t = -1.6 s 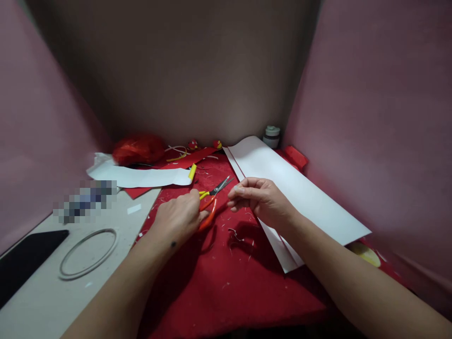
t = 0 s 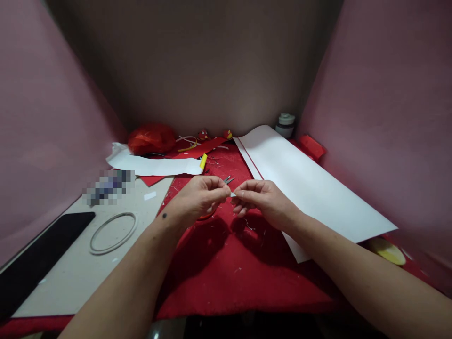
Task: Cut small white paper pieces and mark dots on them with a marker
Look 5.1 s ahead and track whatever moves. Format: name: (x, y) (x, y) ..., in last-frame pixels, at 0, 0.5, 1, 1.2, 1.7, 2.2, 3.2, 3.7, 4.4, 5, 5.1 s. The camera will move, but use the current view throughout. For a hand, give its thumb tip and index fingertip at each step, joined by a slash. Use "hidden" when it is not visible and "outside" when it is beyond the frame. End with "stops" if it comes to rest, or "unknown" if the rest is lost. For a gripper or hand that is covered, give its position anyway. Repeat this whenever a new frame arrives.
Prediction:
small white teardrop paper piece: (233, 195) (234, 195) (235, 195) (235, 193) (235, 194) (236, 194) (240, 191) (240, 187) (237, 190) stops
left hand: (231, 193)/(226, 198) (233, 193)/(228, 200) (237, 194)/(231, 201) (235, 191)/(230, 201) (236, 193)/(232, 201) (236, 193)/(232, 200) (234, 189)/(238, 193) (239, 188)/(234, 192) (237, 191)/(233, 196) (236, 191)/(230, 198) (235, 195)/(230, 197)
right hand: (236, 194)/(234, 198) (235, 196)/(236, 202) (235, 194)/(237, 202) (233, 196)/(235, 201) (237, 196)/(238, 201) (236, 196)/(239, 200) (244, 195)/(243, 199) (241, 191)/(241, 195) stops

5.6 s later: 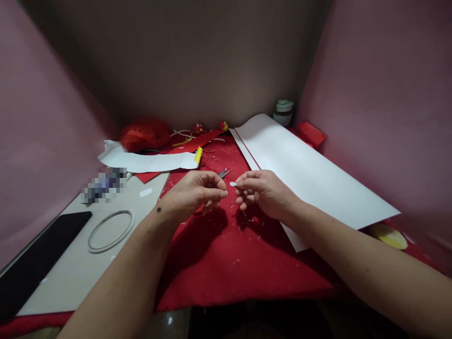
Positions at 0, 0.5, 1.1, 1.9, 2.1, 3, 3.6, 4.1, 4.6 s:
small white teardrop paper piece: (233, 184) (233, 189) (232, 192) (229, 199) (230, 200) (228, 201) (226, 214) (237, 217) (234, 217)
left hand: (229, 195)/(225, 193) (209, 224)/(212, 232) (206, 212)/(209, 218) (226, 194)/(222, 204) (230, 199)/(227, 206) (222, 194)/(218, 206) (204, 184)/(202, 195) (204, 186)/(195, 202) (206, 188)/(198, 203)
right hand: (236, 187)/(240, 186) (236, 192)/(238, 191) (235, 195)/(236, 195) (233, 199)/(234, 201) (233, 201)/(233, 204) (232, 201)/(234, 204) (232, 213)/(233, 218) (243, 214)/(245, 220) (236, 213)/(240, 220)

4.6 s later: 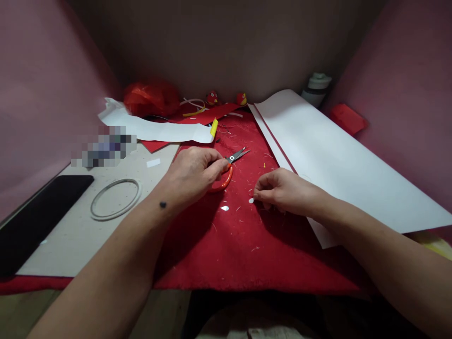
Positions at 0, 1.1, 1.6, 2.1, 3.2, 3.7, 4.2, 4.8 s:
white marker: hidden hidden hidden hidden (313, 133) (282, 164) (280, 173) (286, 176)
white marker cap: hidden hidden hidden hidden (261, 178) (248, 236) (252, 226) (250, 228)
left hand: (226, 163)/(216, 180) (220, 157)/(213, 173) (117, 145)/(120, 147) (129, 157)/(126, 157) (261, 183)/(242, 201) (250, 238)/(244, 237) (252, 230)/(247, 227) (250, 233)/(246, 227)
right hand: (255, 197)/(259, 205) (270, 190)/(270, 199) (265, 173)/(262, 179) (264, 176)/(259, 182) (311, 116)/(313, 137) (267, 177)/(271, 180) (263, 183)/(267, 187) (266, 184)/(268, 187)

